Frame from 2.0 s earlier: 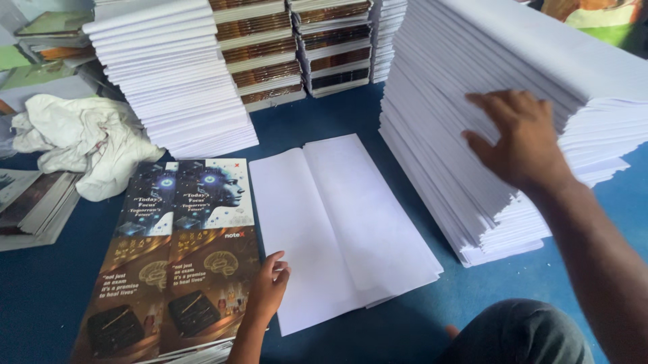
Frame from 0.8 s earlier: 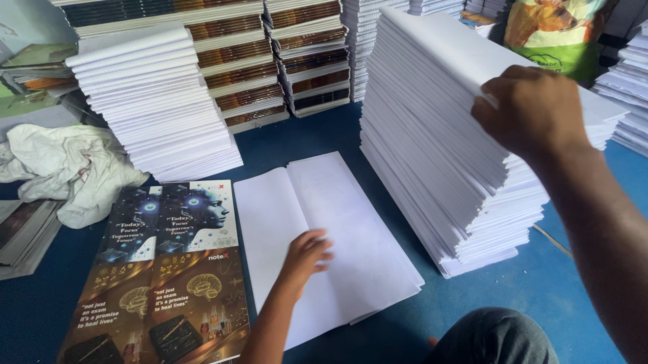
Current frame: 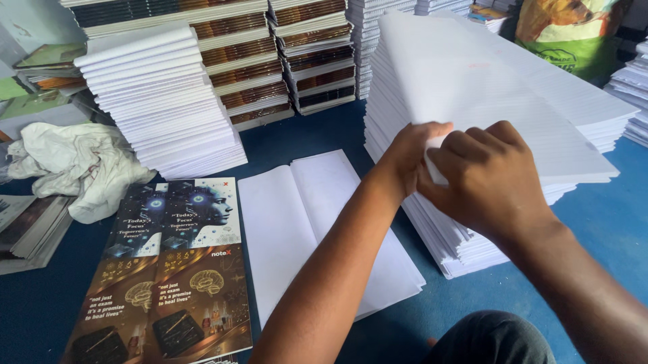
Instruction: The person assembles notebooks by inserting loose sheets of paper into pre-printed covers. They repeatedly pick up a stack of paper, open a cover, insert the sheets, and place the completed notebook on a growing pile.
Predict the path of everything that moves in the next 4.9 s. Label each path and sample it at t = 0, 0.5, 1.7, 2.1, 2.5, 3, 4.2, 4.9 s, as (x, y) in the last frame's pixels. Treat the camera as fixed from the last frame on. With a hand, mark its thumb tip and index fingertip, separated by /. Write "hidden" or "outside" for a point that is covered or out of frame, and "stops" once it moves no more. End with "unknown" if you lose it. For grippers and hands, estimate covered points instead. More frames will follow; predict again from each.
folded bundle of lined paper: (486, 96) (461, 124) (353, 202) (339, 221) (343, 225) (339, 228) (338, 232) (340, 234)
white index sheet: (309, 227) (309, 227) (309, 227) (309, 227) (309, 227) (309, 227) (250, 244) (253, 244)
left hand: (446, 123)/(457, 131) (420, 158)/(428, 158) (330, 250)/(333, 240) (317, 281)/(315, 274) (297, 310)/(255, 286) (301, 306)/(261, 285) (314, 339)/(294, 287) (307, 343)/(296, 288)
right hand: (425, 169)/(441, 167) (506, 115)/(544, 116) (373, 189)/(386, 177) (358, 217)/(363, 199) (360, 219)/(367, 205) (357, 224)/(362, 210) (353, 228)/(359, 212) (353, 230)/(358, 218)

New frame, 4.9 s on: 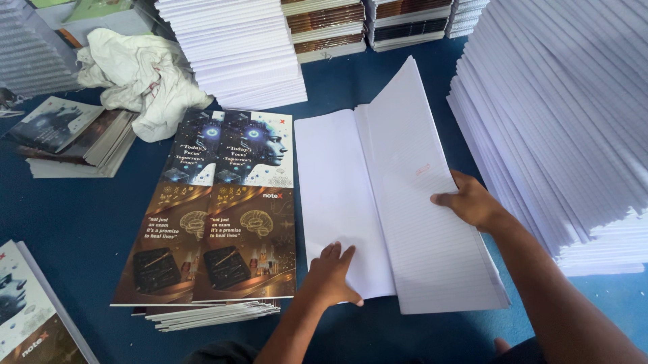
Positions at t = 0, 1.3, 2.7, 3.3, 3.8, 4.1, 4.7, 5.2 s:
white index sheet: (344, 202) (345, 201) (344, 206) (404, 194) (398, 182) (393, 169) stops
left hand: (356, 306)/(350, 248) (359, 274)/(319, 241) (356, 229)/(336, 198) (386, 226)/(373, 213) (353, 190)/(351, 189) (354, 181)/(352, 173) (354, 193)/(349, 176) (344, 173)/(342, 165)
right hand: (433, 197)/(439, 183) (429, 199)/(436, 182) (425, 188)/(429, 176) (428, 196)/(430, 195) (431, 189)/(426, 184) (427, 184)/(420, 172) (424, 176)/(421, 163) (423, 181)/(421, 159)

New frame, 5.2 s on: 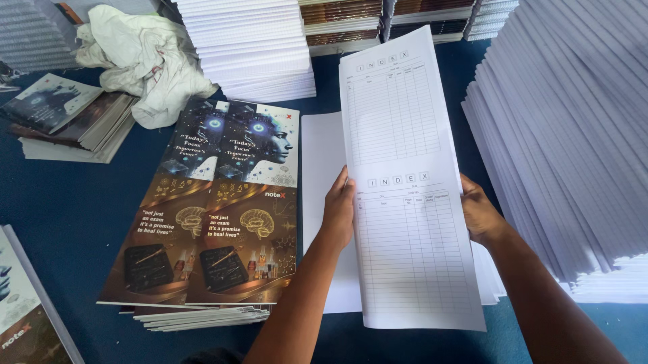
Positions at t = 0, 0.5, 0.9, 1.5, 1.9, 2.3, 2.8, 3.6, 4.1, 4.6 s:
white index sheet: (407, 188) (405, 186) (405, 185) (402, 185) (396, 188) (397, 185) (403, 188) (412, 204) (415, 211) (417, 210)
left hand: (351, 179)/(349, 169) (350, 175)/(346, 166) (349, 174)/(345, 164) (353, 179)/(362, 184) (359, 182)/(362, 181) (359, 177)/(363, 171) (363, 179)/(367, 175) (370, 218)/(371, 216) (378, 237)/(367, 225) (384, 231)/(372, 225)
right hand: (433, 194)/(432, 170) (435, 192)/(432, 173) (434, 194)/(429, 177) (430, 195)/(424, 179) (423, 199)/(420, 181) (429, 172)/(417, 181) (467, 167)/(438, 186) (430, 205)/(437, 202) (433, 210)/(439, 223) (437, 211)/(445, 213)

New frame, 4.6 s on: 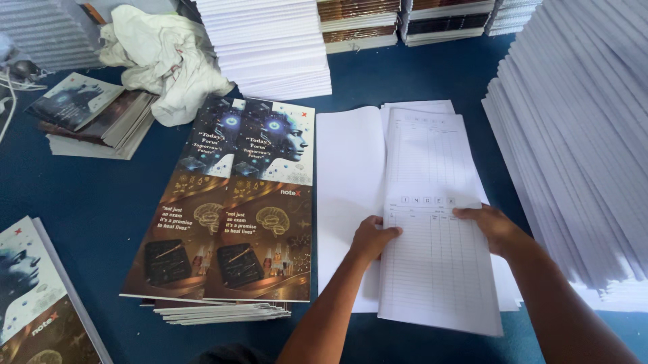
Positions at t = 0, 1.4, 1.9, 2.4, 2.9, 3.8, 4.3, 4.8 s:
white index sheet: (433, 209) (424, 207) (423, 223) (422, 203) (425, 208) (428, 208) (448, 188) (437, 189)
printed noteX notebook cover: (268, 190) (268, 190) (268, 190) (268, 190) (265, 189) (331, 196) (341, 200) (347, 200)
left hand: (400, 230)/(387, 224) (384, 190)/(384, 191) (385, 203)/(370, 206) (351, 202)/(343, 196) (313, 222)/(283, 197) (372, 206)/(363, 211) (379, 220)/(373, 212) (388, 214)/(382, 215)
right hand: (454, 211)/(462, 213) (445, 203)/(449, 186) (434, 220)/(439, 221) (444, 200)/(448, 196) (444, 204)/(448, 200) (446, 205)/(453, 199) (472, 184)/(478, 175) (458, 189)/(465, 180)

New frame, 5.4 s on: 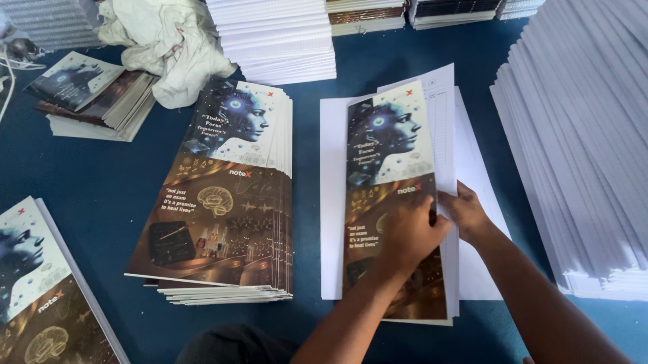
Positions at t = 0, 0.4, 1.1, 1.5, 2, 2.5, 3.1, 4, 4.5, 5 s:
white index sheet: (441, 162) (455, 150) (461, 180) (460, 181) hidden hidden hidden hidden hidden hidden
printed noteX notebook cover: (393, 197) (403, 189) (399, 179) (400, 179) (404, 177) (411, 174) (411, 175) (406, 192) (407, 191) (403, 187)
left hand: (440, 214)/(433, 213) (369, 179)/(345, 164) (347, 177)/(345, 161) (349, 176)/(347, 159) (353, 175)/(350, 157) (359, 174)/(355, 156) (381, 186)/(358, 156) (379, 204)/(359, 177) (375, 208)/(375, 203) (373, 230)/(370, 219)
right hand: (434, 192)/(431, 184) (444, 183)/(440, 177) (439, 183)/(435, 171) (440, 183)/(435, 170) (442, 184)/(438, 171) (442, 181)/(436, 177) (436, 195)/(436, 180) (450, 188)/(448, 180) (437, 193)/(437, 189) (426, 211)/(423, 218)

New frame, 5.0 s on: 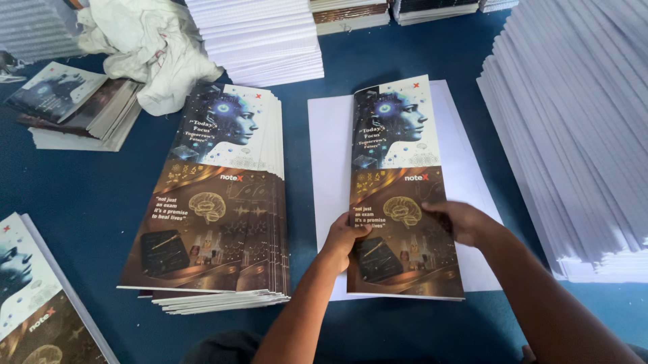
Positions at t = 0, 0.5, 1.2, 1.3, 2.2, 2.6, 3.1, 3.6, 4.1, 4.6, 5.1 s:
printed noteX notebook cover: (398, 182) (401, 182) (299, 148) (264, 148) outside outside outside outside outside outside outside
left hand: (370, 225)/(366, 215) (373, 224)/(362, 210) (276, 202)/(265, 189) (243, 206)/(232, 191) outside outside outside outside outside outside outside
right hand: (422, 204)/(419, 211) (424, 218)/(429, 221) (331, 183)/(342, 178) (301, 183)/(314, 177) (43, 302)/(58, 290) outside outside outside/(50, 363) outside/(68, 358) outside outside

